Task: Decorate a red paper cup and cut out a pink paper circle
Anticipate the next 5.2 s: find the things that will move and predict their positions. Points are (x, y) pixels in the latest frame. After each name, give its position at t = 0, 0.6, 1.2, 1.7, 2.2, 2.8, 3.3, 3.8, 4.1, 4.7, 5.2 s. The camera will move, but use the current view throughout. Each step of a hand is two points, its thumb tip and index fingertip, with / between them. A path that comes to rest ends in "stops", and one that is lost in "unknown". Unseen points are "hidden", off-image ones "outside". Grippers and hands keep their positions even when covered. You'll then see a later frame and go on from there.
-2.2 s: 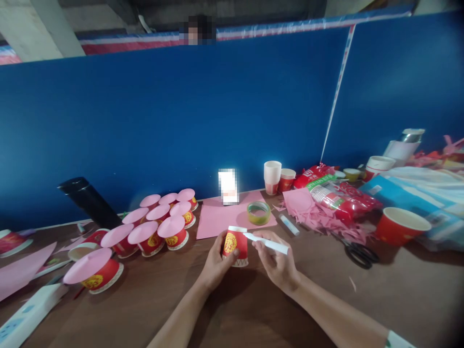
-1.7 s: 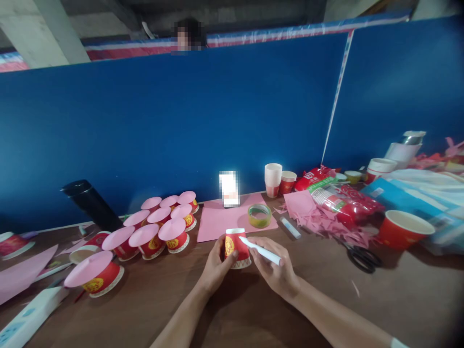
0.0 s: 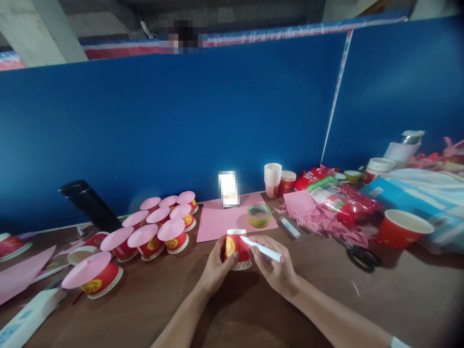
red paper cup with gold emblem: (238, 249) (237, 248) (238, 248) (238, 249) (239, 251) (238, 248) (234, 246) (232, 245) stops
white marker pen: (262, 249) (261, 251) (260, 252) (260, 251) (261, 251) (261, 251) (265, 248) (261, 255) (261, 258) stops
left hand: (237, 251)/(234, 233) (237, 251)/(234, 235) (238, 251)/(234, 235) (238, 251)/(234, 235) (239, 254)/(234, 233) (237, 250)/(234, 235) (234, 247)/(232, 232) (229, 247)/(233, 236) stops
right hand: (257, 249)/(249, 242) (256, 252)/(249, 246) (255, 253)/(247, 246) (255, 251)/(248, 246) (255, 253)/(247, 247) (255, 252)/(248, 246) (258, 248)/(253, 243) (254, 255)/(247, 250) (254, 259)/(246, 252) stops

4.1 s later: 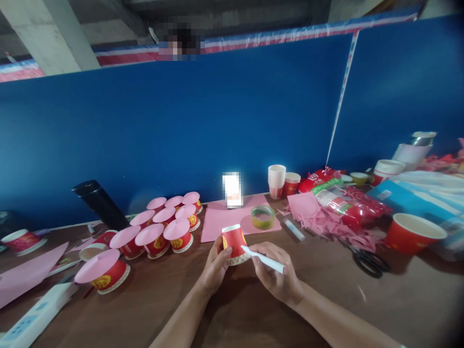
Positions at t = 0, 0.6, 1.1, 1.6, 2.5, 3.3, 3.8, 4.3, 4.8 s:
red paper cup with gold emblem: (235, 245) (234, 245) (233, 244) (234, 243) (226, 239) stops
white marker pen: (265, 259) (263, 259) (263, 261) (263, 263) (261, 265) (258, 255) (255, 256) (264, 251) (261, 248)
left hand: (231, 246)/(235, 235) (230, 247)/(234, 234) (230, 247)/(234, 234) (232, 249)/(233, 233) (228, 247)/(224, 230) stops
right hand: (258, 260)/(250, 253) (258, 262)/(248, 253) (258, 262)/(248, 254) (256, 265)/(247, 255) (255, 264)/(244, 251) (254, 255)/(249, 247) (252, 257)/(245, 247) (258, 250)/(251, 241) (255, 249)/(250, 236)

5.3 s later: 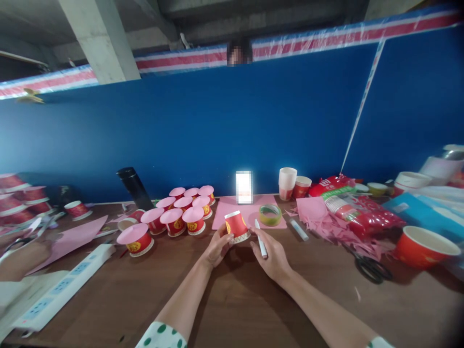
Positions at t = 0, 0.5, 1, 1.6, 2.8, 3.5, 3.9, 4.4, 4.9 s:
red paper cup with gold emblem: (237, 226) (236, 231) (224, 217) (204, 251) (196, 249) stops
white marker pen: (261, 240) (258, 240) (263, 235) (261, 236) (289, 254) (282, 254) (274, 260) (247, 274) (250, 277)
left hand: (235, 234)/(237, 221) (237, 233)/(237, 224) (226, 221)/(224, 210) (207, 258)/(201, 238) (198, 262)/(191, 239) (211, 321)/(211, 289) (263, 294)/(264, 276) (252, 280)/(252, 273) (254, 285)/(254, 278)
right hand: (255, 243)/(251, 230) (256, 245)/(249, 231) (262, 245)/(258, 226) (263, 249)/(255, 228) (296, 258)/(282, 249) (294, 266)/(290, 261) (284, 282)/(284, 267) (309, 254)/(305, 249) (323, 238)/(320, 235)

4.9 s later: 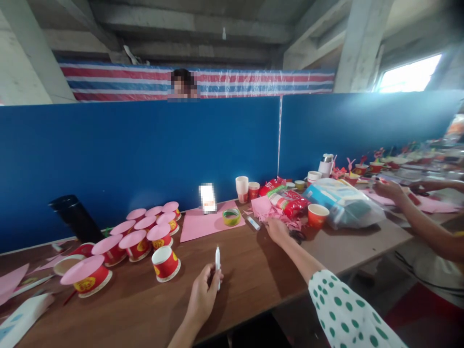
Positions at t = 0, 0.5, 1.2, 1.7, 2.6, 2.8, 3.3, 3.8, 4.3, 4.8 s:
white marker pen: (218, 268) (218, 267) (223, 266) (223, 264) (223, 270) (225, 270) (257, 219) stops
small dark marker cap: hidden hidden (239, 246) (235, 250) (231, 263) (234, 264) (248, 249) (258, 237) (266, 229) (266, 229)
right hand: (268, 225)/(266, 224) (268, 229)/(265, 226) (243, 244)/(240, 244) (240, 248)/(236, 247) (233, 262)/(231, 266) (234, 265)/(233, 268) (265, 221)/(266, 221) (263, 222)/(263, 222) (267, 205)/(271, 202) (262, 208)/(266, 202)

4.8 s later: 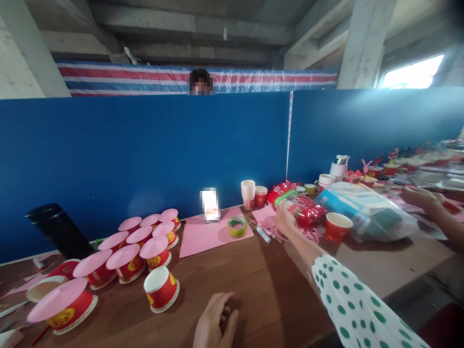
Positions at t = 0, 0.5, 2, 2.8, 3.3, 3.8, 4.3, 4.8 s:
pink paper square with a drawn circle: (265, 216) (273, 197) (230, 290) (231, 292) (231, 292) (232, 292) (228, 257) (229, 245)
black-handled scissors: (314, 255) (314, 255) (316, 252) (317, 257) (317, 261) (304, 255) (254, 240) (250, 237)
left hand: (235, 310)/(237, 296) (236, 310)/(236, 297) (223, 303)/(215, 321) (223, 304)/(217, 320) (224, 304)/(217, 320) (224, 304)/(221, 316) (222, 264)/(220, 271) (223, 252)/(225, 252)
right hand: (272, 216)/(276, 209) (281, 203)/(280, 207) (321, 253)/(318, 247) (334, 262)/(323, 259) (329, 263)/(324, 260) (313, 260)/(303, 258) (250, 241)/(246, 234) (244, 241)/(243, 233)

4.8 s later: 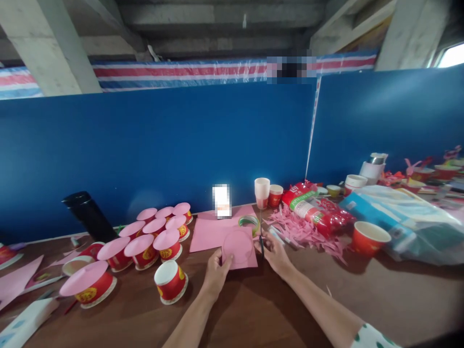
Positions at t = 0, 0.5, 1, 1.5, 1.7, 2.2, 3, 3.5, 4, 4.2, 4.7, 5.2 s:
pink paper square with a drawn circle: (239, 247) (239, 248) (239, 248) (237, 248) (238, 250) (236, 257) (230, 250) (225, 250) stops
black-handled scissors: (262, 242) (257, 246) (257, 245) (255, 243) (254, 246) (254, 250) (252, 251) (253, 261) stops
left hand: (233, 254)/(234, 253) (234, 254)/(235, 248) (234, 253)/(236, 247) (233, 251)/(234, 250) (232, 252)/(231, 258) (234, 256)/(233, 259) (228, 250)/(229, 248) (223, 246)/(226, 246) stops
right hand: (255, 245)/(255, 235) (251, 249)/(253, 237) (251, 248)/(253, 236) (249, 246)/(251, 236) (249, 249)/(251, 236) (248, 256)/(249, 240) (248, 255)/(245, 244) (246, 262)/(243, 259) (246, 262)/(244, 264) stops

